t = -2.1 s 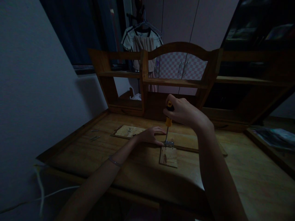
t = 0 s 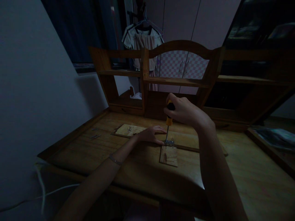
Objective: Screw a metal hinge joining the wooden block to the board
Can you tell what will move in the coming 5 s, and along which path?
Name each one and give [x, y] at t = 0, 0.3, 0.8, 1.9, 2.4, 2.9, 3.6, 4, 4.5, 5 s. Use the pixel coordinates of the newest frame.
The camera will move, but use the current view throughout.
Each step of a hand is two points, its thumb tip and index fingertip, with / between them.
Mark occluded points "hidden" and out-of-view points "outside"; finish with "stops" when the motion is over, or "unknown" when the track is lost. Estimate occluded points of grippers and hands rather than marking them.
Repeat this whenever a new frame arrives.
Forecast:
yellow and black screwdriver: [169, 120] [169, 120] [170, 120] [169, 120] [169, 120] [170, 120] [171, 120] [173, 119] [174, 113] [182, 111]
right hand: [166, 109]/[168, 105] [166, 109]/[168, 105] [167, 109]/[168, 105] [167, 109]/[168, 105] [166, 108]/[169, 105] [166, 108]/[169, 105] [168, 106]/[171, 105] [173, 105]/[175, 105] [178, 99]/[178, 98] [188, 94]/[189, 93]

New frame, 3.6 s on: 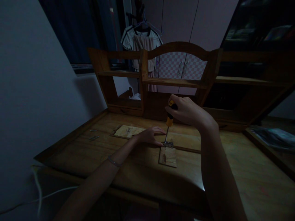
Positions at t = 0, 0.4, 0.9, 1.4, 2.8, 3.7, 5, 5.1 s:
yellow and black screwdriver: [170, 121] [172, 120] [173, 114] [180, 111] [200, 109] [194, 113] [186, 122] [185, 121]
small metal screw: hidden hidden hidden hidden hidden [173, 134] [175, 140] [175, 140]
left hand: [162, 147]/[167, 134] [162, 146]/[167, 134] [162, 147]/[167, 135] [163, 143]/[166, 133] [94, 140]/[93, 137] [175, 139]/[174, 137] [175, 145]/[175, 140] [175, 145]/[175, 139]
right hand: [167, 107]/[170, 106] [172, 106]/[173, 106] [176, 100]/[177, 99] [187, 95]/[187, 94] [214, 88]/[218, 89] [204, 93]/[204, 94] [187, 108]/[189, 104] [185, 109]/[187, 106]

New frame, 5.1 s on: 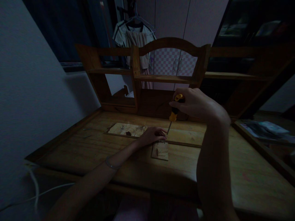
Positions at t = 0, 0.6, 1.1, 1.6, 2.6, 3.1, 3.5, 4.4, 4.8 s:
right hand: [173, 103]/[175, 101] [169, 104]/[173, 102] [170, 104]/[173, 102] [170, 104]/[175, 102] [170, 103]/[176, 101] [171, 104]/[178, 103] [169, 106]/[175, 103] [163, 105]/[167, 102] [164, 106]/[167, 104]

